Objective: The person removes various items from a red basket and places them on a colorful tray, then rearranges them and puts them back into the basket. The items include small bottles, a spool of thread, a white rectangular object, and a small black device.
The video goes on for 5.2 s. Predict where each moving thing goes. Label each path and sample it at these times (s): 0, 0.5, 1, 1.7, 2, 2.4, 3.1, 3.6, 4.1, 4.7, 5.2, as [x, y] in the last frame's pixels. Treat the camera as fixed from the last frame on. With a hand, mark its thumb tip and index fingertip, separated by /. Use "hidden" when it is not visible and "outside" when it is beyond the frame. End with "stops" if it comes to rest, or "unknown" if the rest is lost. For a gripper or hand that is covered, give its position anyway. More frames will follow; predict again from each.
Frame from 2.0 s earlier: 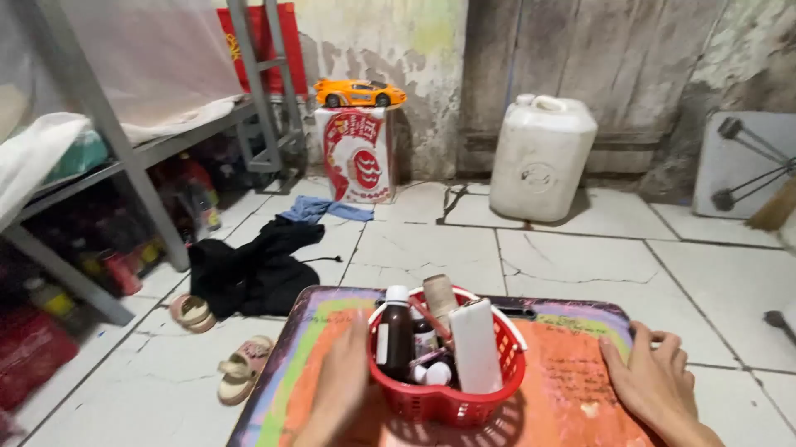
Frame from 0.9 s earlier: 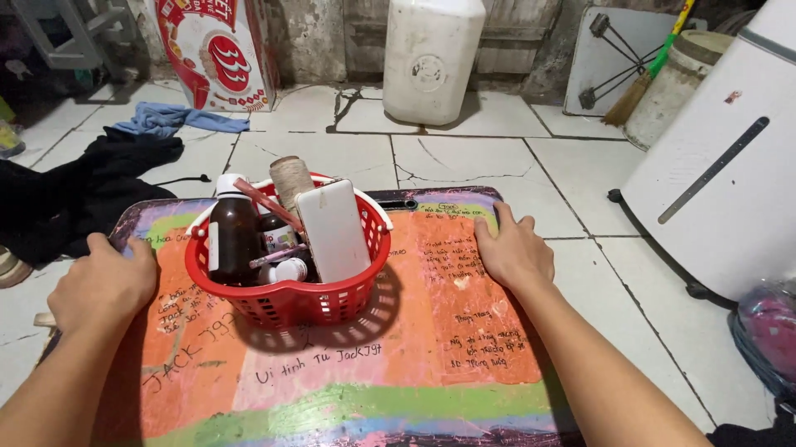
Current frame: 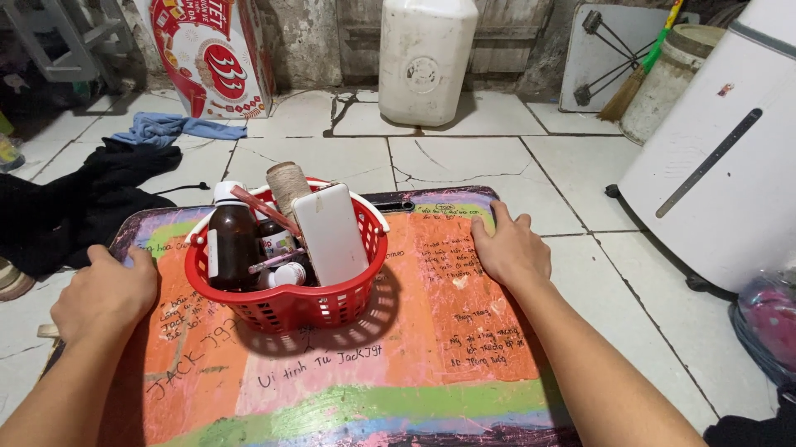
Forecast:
large brown bottle with white cap: [231, 238] [231, 238] [231, 238] [231, 238] [237, 210] [206, 207] [116, 166] [365, 153] [390, 201] [397, 187] [381, 193]
flat white rectangular power bank: [331, 235] [331, 235] [331, 235] [331, 235] [318, 224] [273, 224] [250, 219] [426, 198] [429, 259] [440, 259] [444, 239]
thin red and tan stick: [265, 210] [265, 210] [265, 210] [265, 210] [265, 210] [227, 201] [214, 143] [395, 170] [407, 223] [423, 254] [416, 258]
left hand: [134, 245]/[110, 270] [135, 247]/[110, 269] [133, 249]/[110, 274] [241, 214]/[208, 194] [263, 226]/[212, 213] [241, 220]/[188, 211] [134, 137]/[67, 128] [373, 143]/[346, 132] [396, 217]/[377, 192] [407, 206]/[373, 170] [217, 175]/[191, 193]
right hand: [478, 215]/[494, 203] [479, 215]/[495, 204] [477, 215]/[493, 205] [270, 234]/[298, 149] [276, 244]/[290, 169] [242, 230]/[255, 203] [216, 169]/[246, 174] [380, 144]/[389, 151] [399, 219]/[412, 225] [412, 193]/[424, 204] [367, 129]/[383, 130]

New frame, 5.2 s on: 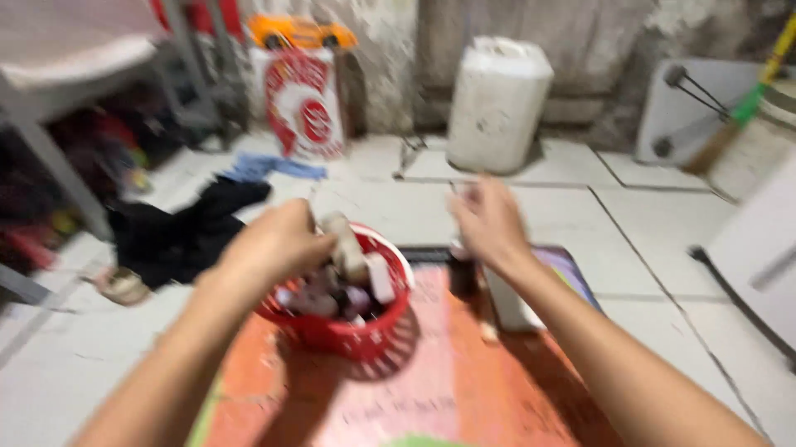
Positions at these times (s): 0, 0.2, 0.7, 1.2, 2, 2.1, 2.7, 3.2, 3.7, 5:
spool of beige thread: [345, 246] [345, 246] [345, 246] [360, 258] [565, 222] [554, 250] [545, 257] stops
tiny brown bottle with white cap: [326, 273] [326, 273] [326, 273] [334, 273] [483, 279] [483, 294] [474, 300] [468, 305] stops
medium brown bottle with white cap: hidden hidden hidden hidden [320, 278] [320, 278] [320, 278] hidden hidden [472, 280]
small green bottle: hidden hidden hidden hidden [349, 276] [349, 276] [349, 276] hidden hidden [631, 246]
thin pink stick: [324, 298] [324, 298] [324, 298] [324, 298] hidden hidden hidden hidden hidden [565, 240]
left hand: [332, 241]/[307, 252] [354, 269]/[321, 242] [350, 253]/[326, 230] [343, 277]/[344, 270] [480, 290]/[474, 263] [476, 296]/[477, 283] [496, 307]/[468, 258] [339, 296]/[340, 256] [319, 295]/[331, 255] [474, 262]/[475, 252]
right hand: [453, 199]/[466, 199] [363, 198]/[389, 189] [420, 235]/[437, 222] [340, 249]/[354, 223] [553, 224]/[569, 200] [551, 255]/[558, 228] [551, 255]/[565, 203] [396, 298]/[349, 262] [381, 297]/[367, 287] [599, 261]/[599, 233]

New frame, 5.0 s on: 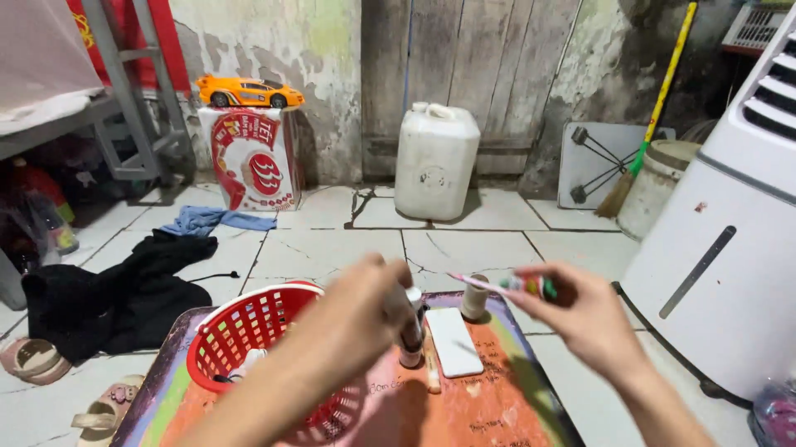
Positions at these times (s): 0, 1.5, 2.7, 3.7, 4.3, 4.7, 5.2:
medium brown bottle with white cap: [405, 325] [386, 334] [389, 315] stops
small green bottle: [532, 287] [497, 343] [486, 347] [486, 347] [486, 347] hidden hidden
thin pink stick: [483, 284] [480, 343] [476, 369] [476, 369] [476, 369] hidden hidden
white USB charger: [331, 332] [331, 332] [331, 332] [298, 308] [460, 301] [450, 322] [454, 329]
left hand: [406, 309]/[407, 300] [379, 311]/[380, 314] [288, 365]/[272, 340] [266, 339]/[269, 335] [395, 330]/[412, 311] [423, 369]/[419, 345] [414, 362]/[411, 323]
right hand: [510, 300]/[510, 276] [490, 347]/[502, 336] [443, 250]/[452, 247] [291, 330]/[281, 311] [457, 314]/[464, 288] [446, 333]/[462, 318] [458, 328]/[471, 323]

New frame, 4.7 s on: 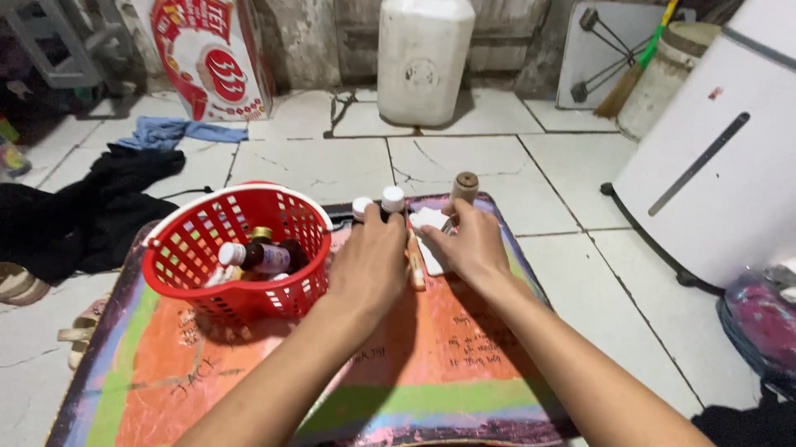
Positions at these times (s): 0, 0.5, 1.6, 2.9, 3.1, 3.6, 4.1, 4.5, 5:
brown bottle with gold cap: [261, 238] [261, 238] [261, 238] [382, 243] [379, 249] [378, 247] [380, 248] [373, 269] [373, 269]
small brown bottle with purple label: [257, 257] [257, 257] [257, 257] [408, 258] [404, 264] stops
left hand: [399, 267]/[394, 244] [390, 261]/[386, 222] [239, 215]/[221, 224] [388, 254]/[370, 240] [387, 262]/[370, 251] [390, 255]/[367, 239] [389, 267]/[372, 234] [363, 236]/[346, 190] [258, 278]/[253, 257]
right hand: [426, 233]/[443, 217] [438, 226]/[452, 222] [251, 247]/[236, 201] [403, 274]/[398, 242] [399, 284]/[396, 257] [402, 276]/[408, 251] [407, 273]/[409, 247] [426, 279]/[423, 218] [288, 287]/[280, 265]

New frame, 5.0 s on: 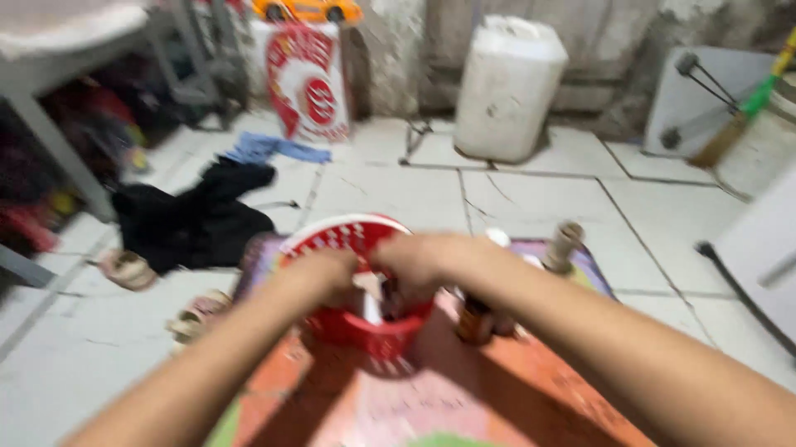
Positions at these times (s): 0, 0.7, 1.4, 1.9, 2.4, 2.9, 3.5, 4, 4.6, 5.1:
black key fob: hidden hidden [318, 304] [321, 267] [414, 157] hidden hidden hidden [554, 382] [544, 374]
white plug adapter: [372, 305] [372, 305] [355, 303] [340, 300] [459, 136] [627, 244] [565, 304] hidden hidden hidden
amber bottle with white cap: [393, 298] [393, 298] [397, 312] [385, 311] [508, 181] [646, 283] [612, 335] [608, 335] [629, 256] [611, 253]
left hand: [356, 300]/[350, 279] [347, 312]/[353, 304] [357, 282]/[335, 270] [338, 245]/[342, 252] [432, 123]/[433, 91] [589, 334]/[592, 305] [528, 372]/[550, 345] [547, 333]/[557, 305] [546, 345]/[564, 316] [587, 366]/[598, 304]
right hand: [395, 317]/[386, 293] [364, 325]/[373, 304] [371, 322]/[359, 298] [354, 315]/[338, 291] [435, 160]/[443, 152] [610, 254]/[613, 252] [565, 319]/[557, 297] [571, 322]/[560, 302] [601, 258]/[616, 240] [591, 273]/[586, 247]

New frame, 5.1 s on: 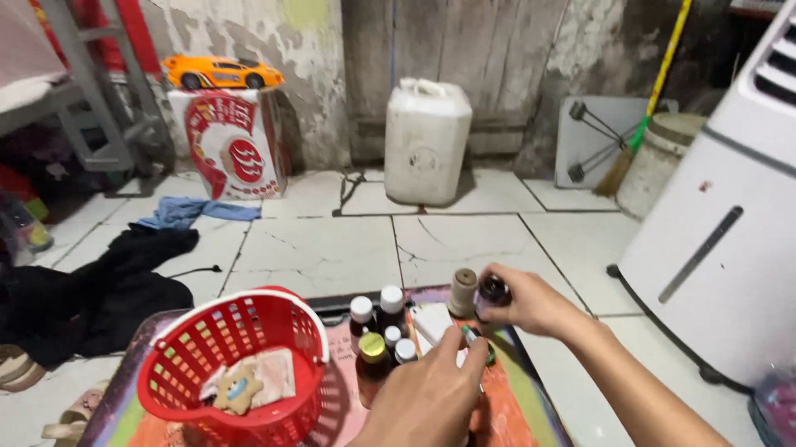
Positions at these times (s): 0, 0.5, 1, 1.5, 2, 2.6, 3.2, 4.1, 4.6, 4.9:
amber bottle with white cap: [491, 298] [528, 292] [497, 314] [512, 323] [495, 316] [487, 312] [492, 315] stops
small tan bear toy: [236, 389] [236, 389] hidden hidden hidden hidden hidden [257, 380] [268, 373] [255, 374]
left hand: [470, 420]/[476, 354] [264, 256]/[262, 236] [207, 387]/[226, 372] [249, 370]/[248, 376] [250, 352]/[251, 368] [237, 374]/[236, 353] [234, 383]/[241, 365] [231, 390]/[245, 379] [232, 392]/[228, 385] [270, 374]/[233, 388]
right hand: [486, 317]/[480, 292] [532, 295]/[527, 280] [488, 327]/[491, 306] [496, 341]/[506, 311] [480, 332]/[490, 314] [476, 327]/[486, 309] [476, 333]/[494, 313] [480, 335]/[495, 318] [476, 333]/[489, 318] [475, 332]/[486, 313]

